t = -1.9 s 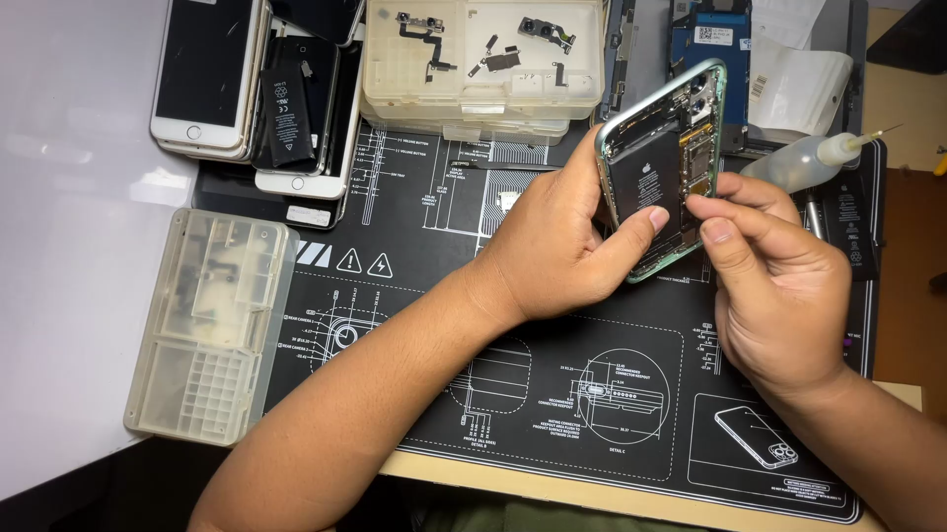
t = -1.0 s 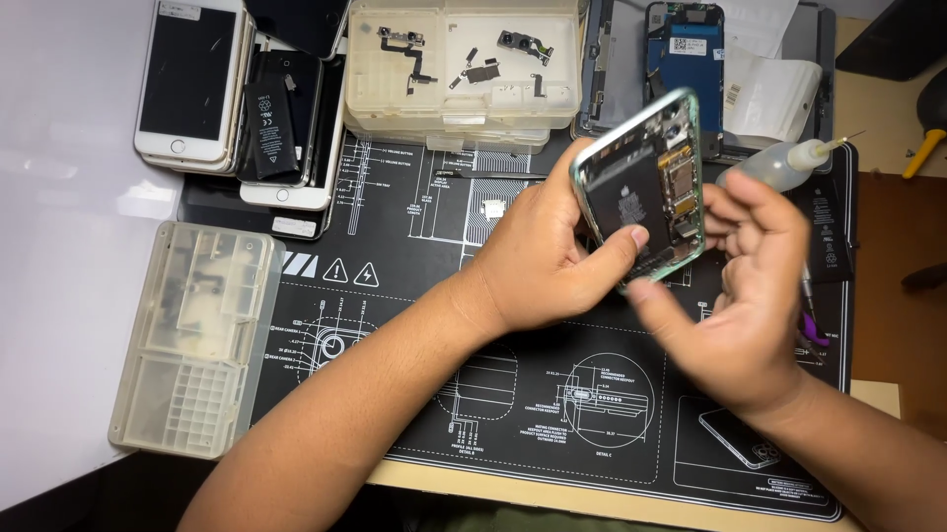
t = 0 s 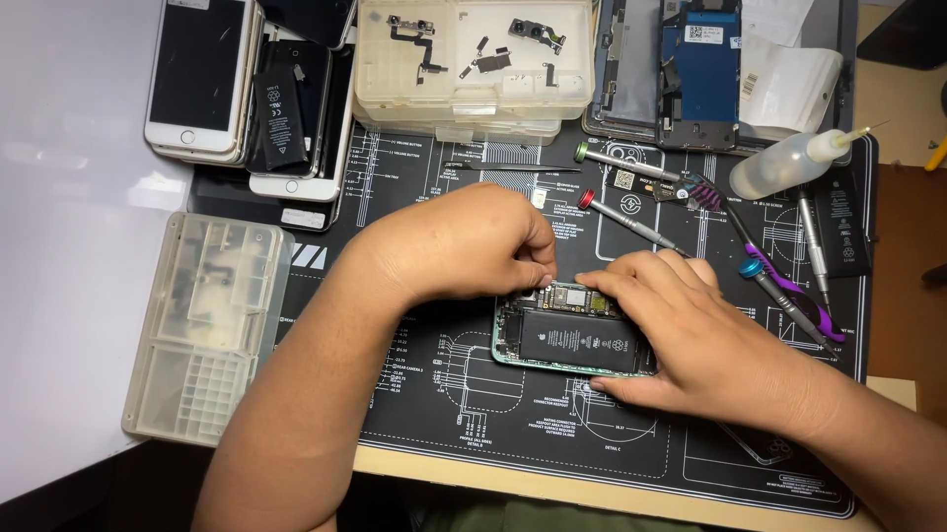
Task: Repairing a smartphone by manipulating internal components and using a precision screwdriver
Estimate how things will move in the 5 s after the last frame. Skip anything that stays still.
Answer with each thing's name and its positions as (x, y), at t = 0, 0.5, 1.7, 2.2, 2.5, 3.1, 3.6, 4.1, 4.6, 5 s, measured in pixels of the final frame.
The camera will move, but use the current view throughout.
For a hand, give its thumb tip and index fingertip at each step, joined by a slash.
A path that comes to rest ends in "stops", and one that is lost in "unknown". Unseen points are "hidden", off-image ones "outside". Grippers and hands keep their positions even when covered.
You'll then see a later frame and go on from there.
opened mint-green smartphone: (577, 330) (579, 334) (577, 316) (597, 290) (596, 307) stops
left hand: (547, 277)/(539, 289) (545, 283)/(543, 290) (577, 319)/(594, 283) (591, 301)/(592, 299) (590, 320)/(590, 314) (590, 317)/(595, 302) stops
right hand: (596, 389)/(583, 281) (596, 399)/(587, 282) (621, 334)/(602, 291) (615, 351)/(591, 341) (598, 371)/(565, 355) (600, 404)/(556, 352) (598, 412)/(556, 348) (611, 396)/(560, 351) (599, 414)/(556, 349) (603, 404)/(557, 348)

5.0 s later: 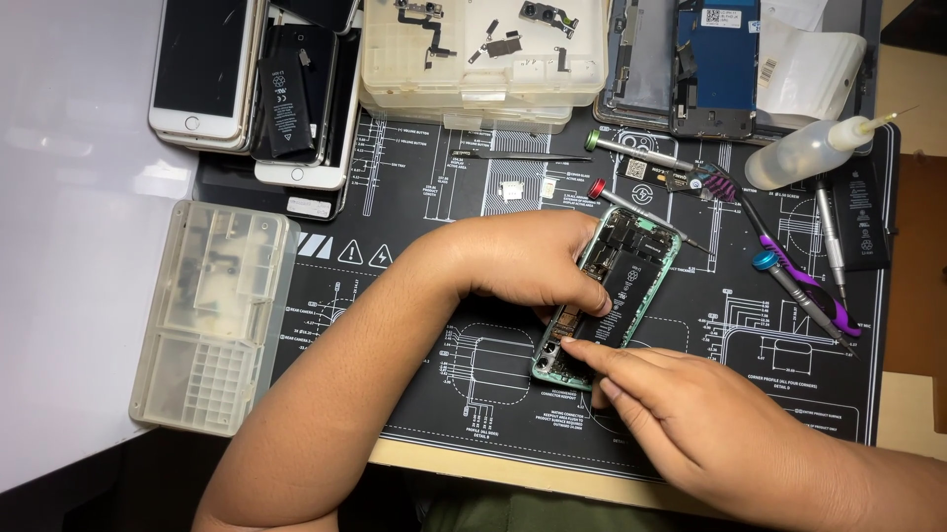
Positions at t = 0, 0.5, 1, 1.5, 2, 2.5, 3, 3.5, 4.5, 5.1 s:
right hand: (612, 398)/(565, 340) (608, 405)/(564, 340) (608, 405)/(560, 341) (607, 406)/(556, 346) (604, 407)/(555, 341) (612, 387)/(559, 340) (611, 366)/(557, 341) (612, 349)/(558, 340) (615, 395)/(559, 344) (607, 405)/(560, 342)

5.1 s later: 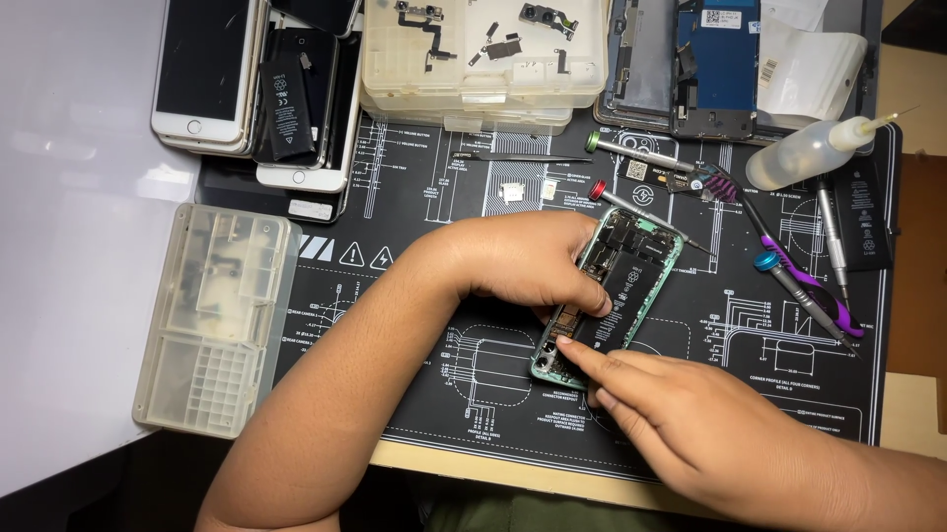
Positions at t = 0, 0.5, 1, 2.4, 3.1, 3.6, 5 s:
opened mint-green smartphone: (607, 299) (607, 299) (608, 300) (607, 299) (608, 299) (607, 300) (623, 202)
left hand: (597, 308)/(597, 298) (600, 309)/(601, 301) (600, 310)/(593, 306) (600, 310)/(594, 301) (597, 307)/(598, 300) (597, 308)/(601, 299) (645, 238)/(674, 121)
right hand: (607, 405)/(560, 343) (615, 367)/(563, 344) (616, 348)/(562, 343) (611, 402)/(566, 342) (612, 396)/(567, 342) (610, 385)/(568, 341) (689, 309)/(654, 294)

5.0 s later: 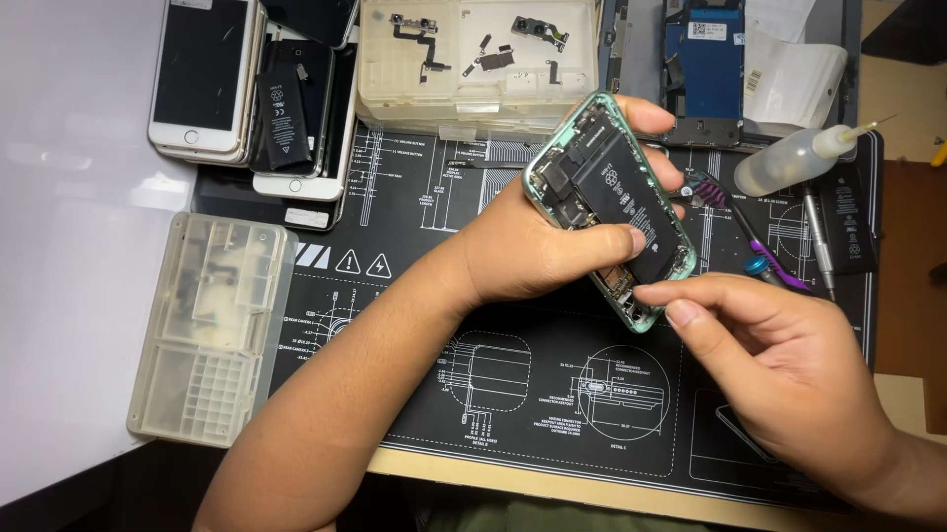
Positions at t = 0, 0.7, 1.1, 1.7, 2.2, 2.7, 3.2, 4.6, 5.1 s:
left hand: (635, 242)/(661, 129) (625, 239)/(658, 137) (626, 244)/(662, 144) (623, 244)/(662, 144) (624, 248)/(667, 151) (618, 244)/(666, 147) (620, 236)/(653, 134) (632, 262)/(683, 171) (630, 247)/(663, 142)
right hand: (678, 312)/(644, 297) (660, 304)/(633, 280) (661, 289)/(635, 278) (660, 291)/(635, 279) (651, 298)/(636, 284) (649, 304)/(639, 297) (652, 299)/(637, 274) (653, 284)/(657, 284) (661, 307)/(658, 294)

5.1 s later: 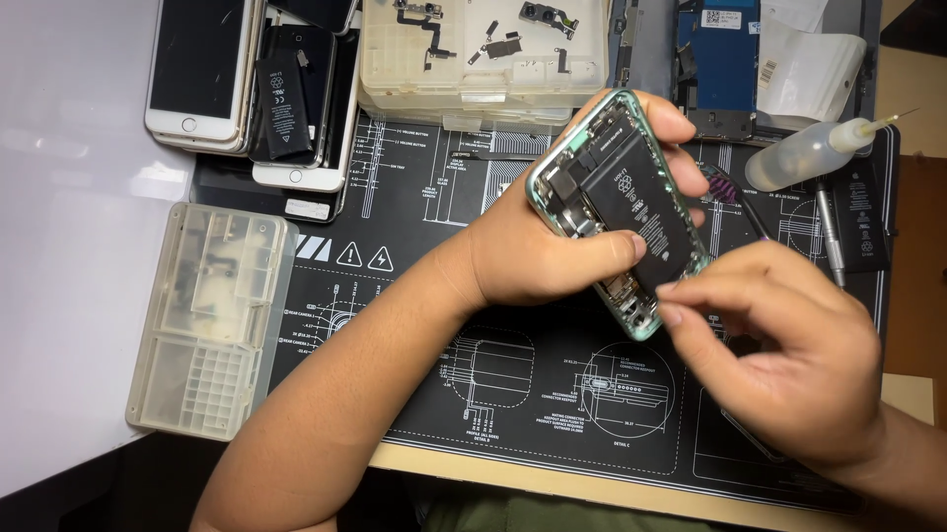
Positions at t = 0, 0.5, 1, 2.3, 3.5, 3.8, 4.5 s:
opened mint-green smartphone: (618, 211) (622, 235) (616, 230) (622, 244) (627, 181) (687, 204) (825, 176)
left hand: (640, 244)/(678, 135) (634, 263)/(687, 162) (630, 254)/(674, 163) (651, 269)/(687, 193) (663, 220)/(604, 100) (713, 347)/(635, 161) (704, 236)/(703, 149)
right hand: (670, 306)/(667, 293) (658, 333)/(645, 311) (653, 330)/(632, 304) (654, 340)/(636, 318) (855, 279)/(711, 202) (748, 258)/(748, 154) (893, 252)/(839, 133)

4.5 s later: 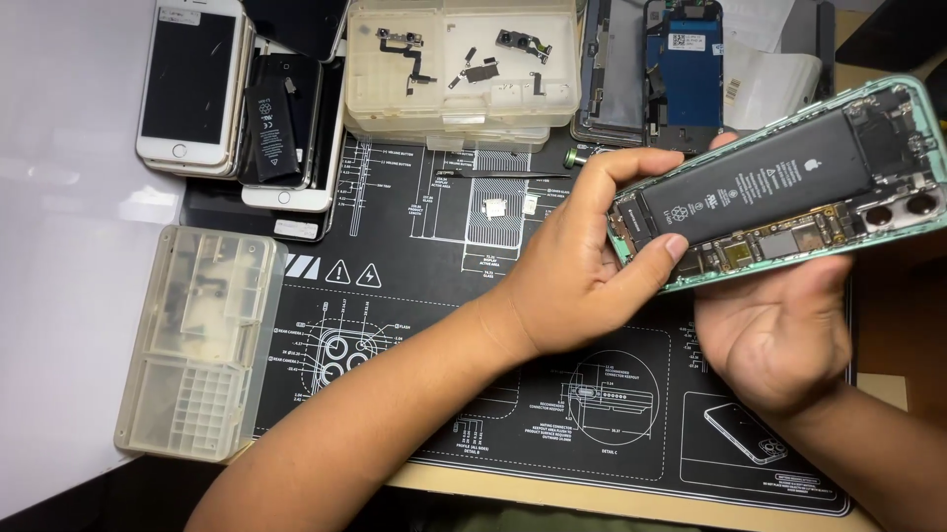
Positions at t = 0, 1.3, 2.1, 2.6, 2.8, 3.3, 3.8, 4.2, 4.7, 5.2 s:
opened mint-green smartphone: (777, 188) (721, 258) (708, 244) (719, 247) (656, 277) (629, 262) (793, 251) (796, 253) (792, 256) (787, 257)
left hand: (671, 246)/(667, 164) (730, 289)/(736, 285) (713, 265)/(708, 273) (702, 276)/(690, 268) (670, 242)/(602, 101) (639, 232)/(639, 160) (676, 233)/(705, 238) (673, 260)/(678, 276) (676, 267)/(691, 274) (678, 264)/(671, 280)
right hand: (839, 257)/(790, 148) (662, 268)/(670, 238) (665, 273)/(671, 234) (667, 279)/(673, 236) (668, 310)/(701, 236) (692, 278)/(697, 176) (930, 291)/(858, 136) (922, 274)/(801, 141) (917, 286)/(794, 144) (899, 289)/(781, 159)

